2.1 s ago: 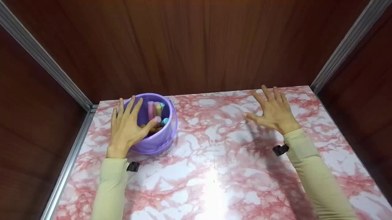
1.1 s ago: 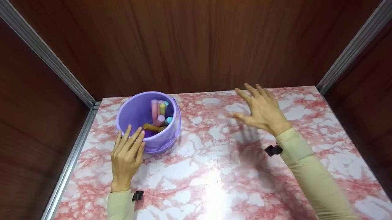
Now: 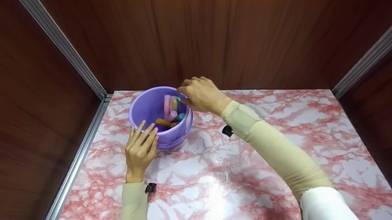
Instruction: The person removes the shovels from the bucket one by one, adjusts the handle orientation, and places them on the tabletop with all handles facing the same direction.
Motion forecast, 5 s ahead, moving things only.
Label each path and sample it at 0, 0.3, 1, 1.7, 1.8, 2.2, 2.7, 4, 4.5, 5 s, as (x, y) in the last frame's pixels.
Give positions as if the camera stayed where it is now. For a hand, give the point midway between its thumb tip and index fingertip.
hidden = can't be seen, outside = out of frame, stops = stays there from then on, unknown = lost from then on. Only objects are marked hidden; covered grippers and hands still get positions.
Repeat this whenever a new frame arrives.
purple shovel with pink handle: (167, 106) (167, 106) hidden hidden hidden hidden hidden (168, 96) (183, 90) (200, 94)
right hand: (183, 95) (171, 100) (162, 115) (163, 115) (163, 116) (164, 112) (164, 107) (171, 88) (192, 83) (216, 97)

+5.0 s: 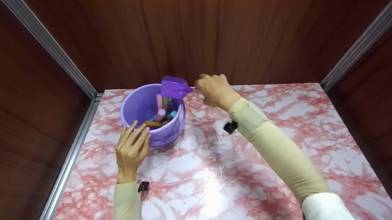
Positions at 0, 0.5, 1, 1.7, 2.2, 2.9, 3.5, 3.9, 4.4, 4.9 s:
purple shovel with pink handle: (190, 90) (201, 109) (208, 125) (204, 134) (196, 137) (191, 139) stops
right hand: (207, 93) (213, 118) (212, 132) (206, 141) (198, 142) (194, 144) (194, 144) (196, 139) (200, 122) (192, 107)

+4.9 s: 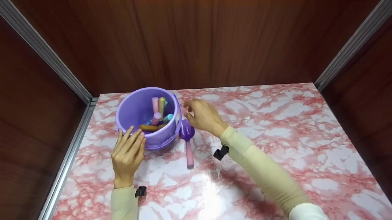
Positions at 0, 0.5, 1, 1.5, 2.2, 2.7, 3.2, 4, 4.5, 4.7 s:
purple shovel with pink handle: (156, 106) (156, 106) (156, 106) hidden hidden hidden hidden (155, 103) (157, 96) (160, 94)
right hand: (187, 109) (174, 94) (160, 99) (154, 110) (157, 113) (156, 115) (156, 111) (158, 99) (161, 93) (164, 91)

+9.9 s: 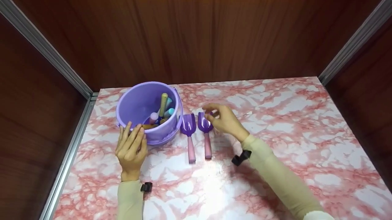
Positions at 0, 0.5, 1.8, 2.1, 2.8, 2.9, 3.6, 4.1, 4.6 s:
blue shovel with yellow wooden handle: (162, 108) (162, 108) hidden hidden hidden hidden (158, 108) (165, 99) (171, 87)
right hand: (207, 111) (184, 100) (161, 106) (159, 107) (161, 107) (160, 107) (164, 102) (169, 89) (183, 82)

